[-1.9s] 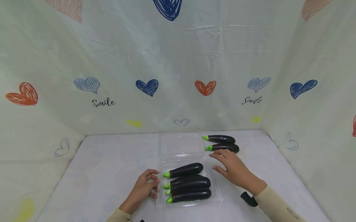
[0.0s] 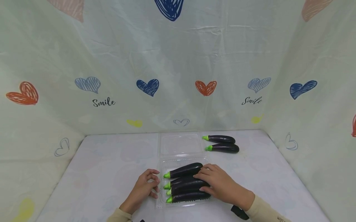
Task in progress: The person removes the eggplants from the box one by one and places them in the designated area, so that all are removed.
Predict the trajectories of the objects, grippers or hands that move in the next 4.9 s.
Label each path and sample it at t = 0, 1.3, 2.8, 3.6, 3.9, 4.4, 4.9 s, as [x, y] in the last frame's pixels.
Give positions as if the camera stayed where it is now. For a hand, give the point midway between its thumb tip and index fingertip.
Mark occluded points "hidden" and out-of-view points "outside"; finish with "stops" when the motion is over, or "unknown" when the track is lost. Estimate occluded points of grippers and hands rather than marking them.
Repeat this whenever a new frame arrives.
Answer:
dark purple eggplant with green stem: [191, 186] [210, 167] [230, 160] [236, 158] [236, 158] [236, 160] [229, 160]
right hand: [196, 186] [217, 169] [238, 163] [244, 161] [245, 161] [243, 161] [237, 161]

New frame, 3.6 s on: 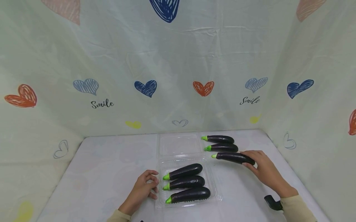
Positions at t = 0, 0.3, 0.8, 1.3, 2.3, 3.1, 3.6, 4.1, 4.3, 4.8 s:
dark purple eggplant with green stem: [234, 158] [235, 157] [234, 159] [228, 160] [227, 156] [226, 161] stops
right hand: [243, 160] [243, 160] [242, 161] [236, 161] [234, 157] [227, 160] [216, 166] [203, 179] [200, 184] [196, 192]

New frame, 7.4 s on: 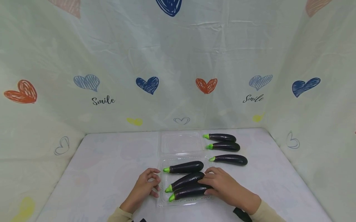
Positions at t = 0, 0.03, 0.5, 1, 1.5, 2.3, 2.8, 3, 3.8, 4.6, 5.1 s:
dark purple eggplant with green stem: [192, 191] [192, 190] [196, 187] [202, 181] [210, 177] [219, 172] [223, 171] [225, 170] [232, 168] [238, 164] [236, 168]
right hand: [200, 191] [201, 190] [205, 187] [211, 182] [219, 178] [227, 174] [232, 172] [233, 172] [241, 171] [247, 169] [244, 171]

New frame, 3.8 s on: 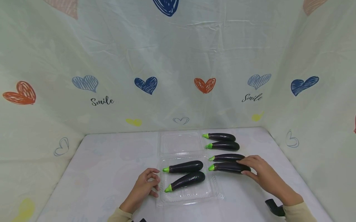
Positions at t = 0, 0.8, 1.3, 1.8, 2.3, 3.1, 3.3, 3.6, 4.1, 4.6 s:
dark purple eggplant with green stem: [231, 167] [237, 164] [235, 167] [232, 167] [231, 165] [231, 169] stops
right hand: [240, 170] [247, 168] [244, 170] [241, 170] [240, 167] [236, 168] [235, 169] [228, 169] [210, 174] [198, 176]

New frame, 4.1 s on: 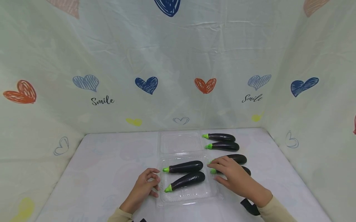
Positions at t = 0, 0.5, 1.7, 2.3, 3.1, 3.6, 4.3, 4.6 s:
dark purple eggplant with green stem: [186, 180] [186, 180] [186, 182] [186, 185] [188, 184] [192, 183] [208, 177] [217, 175]
right hand: [210, 174] [197, 176] [192, 184] [194, 189] [197, 185] [203, 184] [219, 180] [228, 179]

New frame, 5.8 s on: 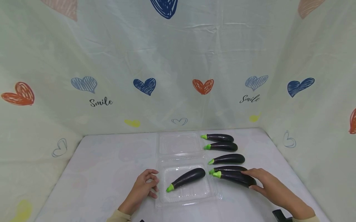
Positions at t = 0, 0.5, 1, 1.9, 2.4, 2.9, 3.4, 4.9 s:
dark purple eggplant with green stem: [236, 177] [239, 177] [236, 182] [232, 177] [229, 174] stops
right hand: [246, 182] [249, 185] [246, 187] [241, 183] [239, 178] [237, 176] [222, 174] [192, 180]

